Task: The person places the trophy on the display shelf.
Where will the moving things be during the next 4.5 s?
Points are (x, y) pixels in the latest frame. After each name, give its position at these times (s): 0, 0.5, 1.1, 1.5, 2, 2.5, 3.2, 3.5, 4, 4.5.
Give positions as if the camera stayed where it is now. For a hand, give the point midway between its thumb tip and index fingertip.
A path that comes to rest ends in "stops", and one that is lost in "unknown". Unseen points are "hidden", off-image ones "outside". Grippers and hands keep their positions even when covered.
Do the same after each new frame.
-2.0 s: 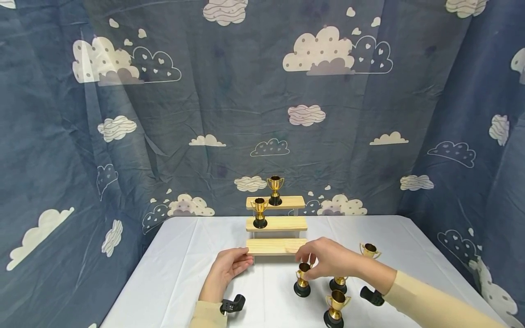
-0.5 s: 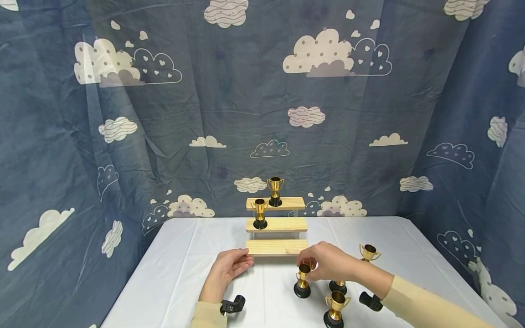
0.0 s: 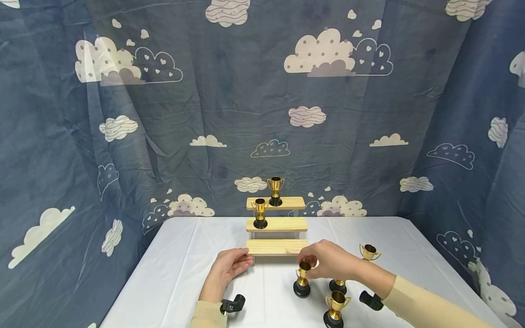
small gold trophy with black base: (303, 280) (302, 274) (302, 270) (301, 266) (301, 257) (301, 246) (297, 227) (295, 222) (295, 216) (295, 212)
right hand: (308, 270) (307, 264) (308, 259) (309, 255) (309, 246) (310, 236) (306, 218) (305, 212) (306, 206) (305, 202)

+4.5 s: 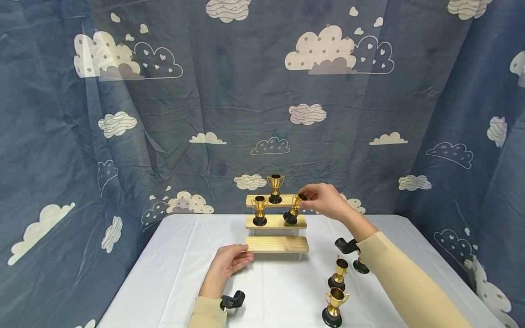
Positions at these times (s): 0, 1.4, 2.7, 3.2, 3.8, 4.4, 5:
right hand: (305, 199) (294, 201) (296, 198) (311, 194) (332, 198) (350, 220) (367, 238)

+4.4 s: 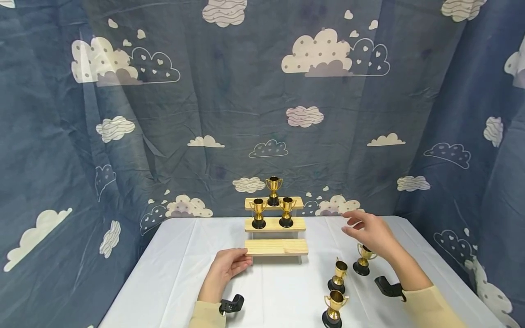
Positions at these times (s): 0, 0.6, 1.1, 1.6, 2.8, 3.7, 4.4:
small gold trophy with black base: (364, 260) (364, 260) (365, 259) (365, 260) (365, 260) (358, 249) (346, 243)
right hand: (348, 222) (367, 239) (369, 247) (369, 249) (369, 249) (362, 239) (352, 232)

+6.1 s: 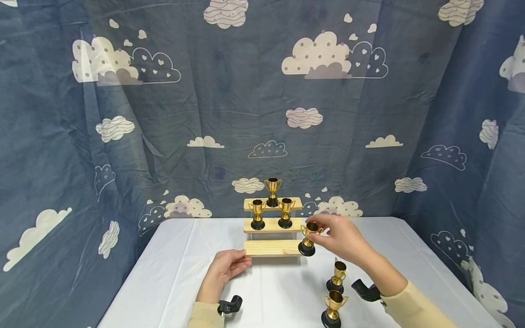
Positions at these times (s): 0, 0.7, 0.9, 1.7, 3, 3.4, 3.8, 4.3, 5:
small gold trophy with black base: (308, 239) (290, 238) (286, 235) (265, 231) (257, 237) stops
right hand: (313, 229) (293, 227) (289, 226) (268, 222) (261, 226) (260, 227) (260, 228) (262, 225) (268, 221)

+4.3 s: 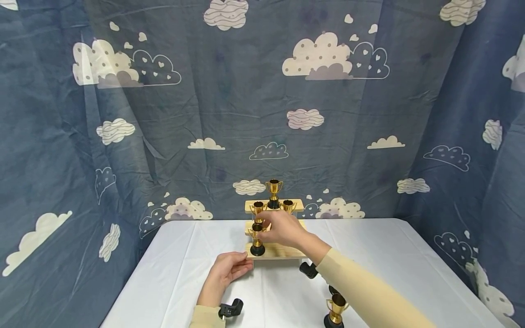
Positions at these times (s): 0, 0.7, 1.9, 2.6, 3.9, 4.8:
right hand: (263, 227) (269, 223) (288, 224) (308, 240) (325, 283) (331, 303)

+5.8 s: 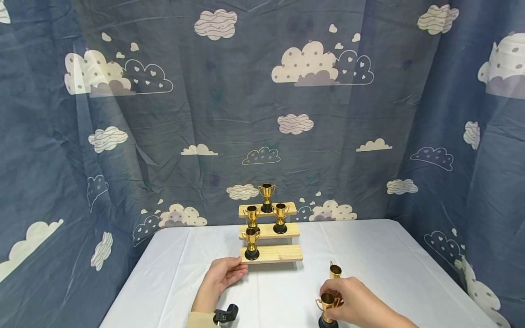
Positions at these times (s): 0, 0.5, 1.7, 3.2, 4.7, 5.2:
small gold trophy with black base: (328, 313) (328, 313) (314, 304) (295, 265) (279, 239) (272, 242)
right hand: (329, 306) (328, 307) (316, 293) (299, 258) (282, 230) (276, 234)

